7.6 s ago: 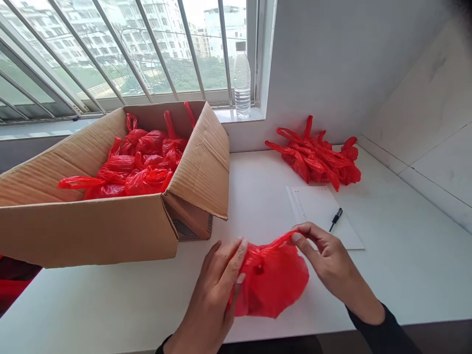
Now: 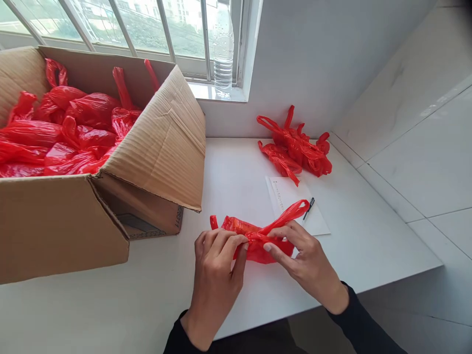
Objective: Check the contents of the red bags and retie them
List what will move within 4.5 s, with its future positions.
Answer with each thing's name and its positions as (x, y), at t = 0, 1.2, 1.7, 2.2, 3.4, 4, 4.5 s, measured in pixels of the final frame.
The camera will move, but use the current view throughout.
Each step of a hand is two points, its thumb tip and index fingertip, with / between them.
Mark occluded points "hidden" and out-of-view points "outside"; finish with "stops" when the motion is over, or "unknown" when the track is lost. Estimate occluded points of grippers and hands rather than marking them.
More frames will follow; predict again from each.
red plastic bag: (257, 243) (271, 236) (251, 239) (240, 250) (244, 256) (278, 260) (274, 238)
left hand: (243, 246)/(248, 246) (218, 238)/(221, 236) (237, 247)/(216, 252) (227, 272)/(219, 281) (219, 260)/(210, 277) (251, 310)/(237, 242) (232, 260)/(252, 236)
right hand: (268, 244)/(267, 238) (318, 219)/(315, 220) (274, 261)/(255, 258) unknown

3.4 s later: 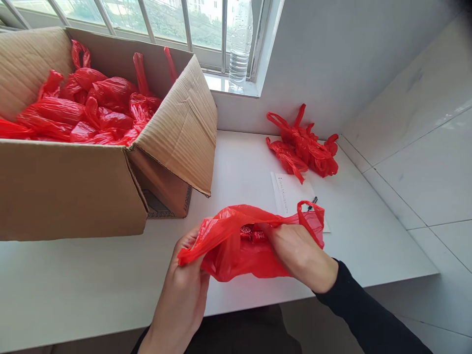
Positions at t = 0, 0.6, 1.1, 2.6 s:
red plastic bag: (243, 246) (274, 250) (294, 234) (276, 234)
left hand: (228, 234)/(218, 250) (255, 276)/(245, 220) (240, 235)/(260, 215) (251, 230)/(274, 221)
right hand: (284, 243)/(268, 243) (327, 236)/(317, 202) (356, 244)/(351, 220) (282, 184)/(261, 188)

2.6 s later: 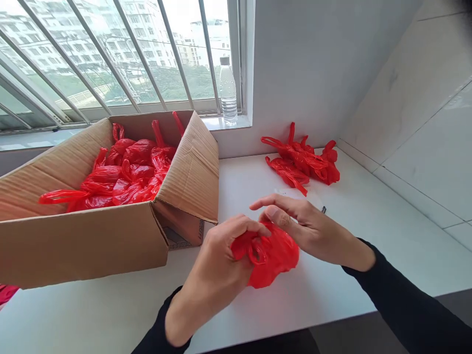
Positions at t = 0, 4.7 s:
left hand: (253, 252)/(269, 242) (240, 238)/(239, 228)
right hand: (268, 210)/(255, 215) (286, 180)/(283, 171)

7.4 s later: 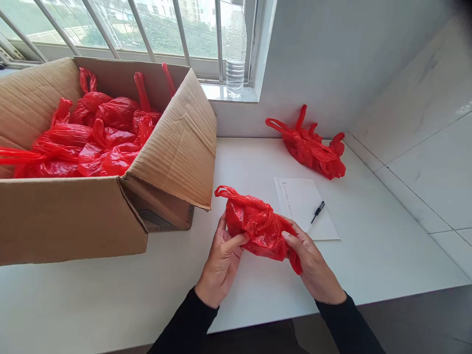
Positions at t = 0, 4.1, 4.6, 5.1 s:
red plastic bag: (305, 149) (305, 149) (299, 141) (285, 166)
right hand: (283, 231)/(275, 216) (282, 229)/(279, 227) (292, 148)/(295, 143) (303, 161)/(302, 157)

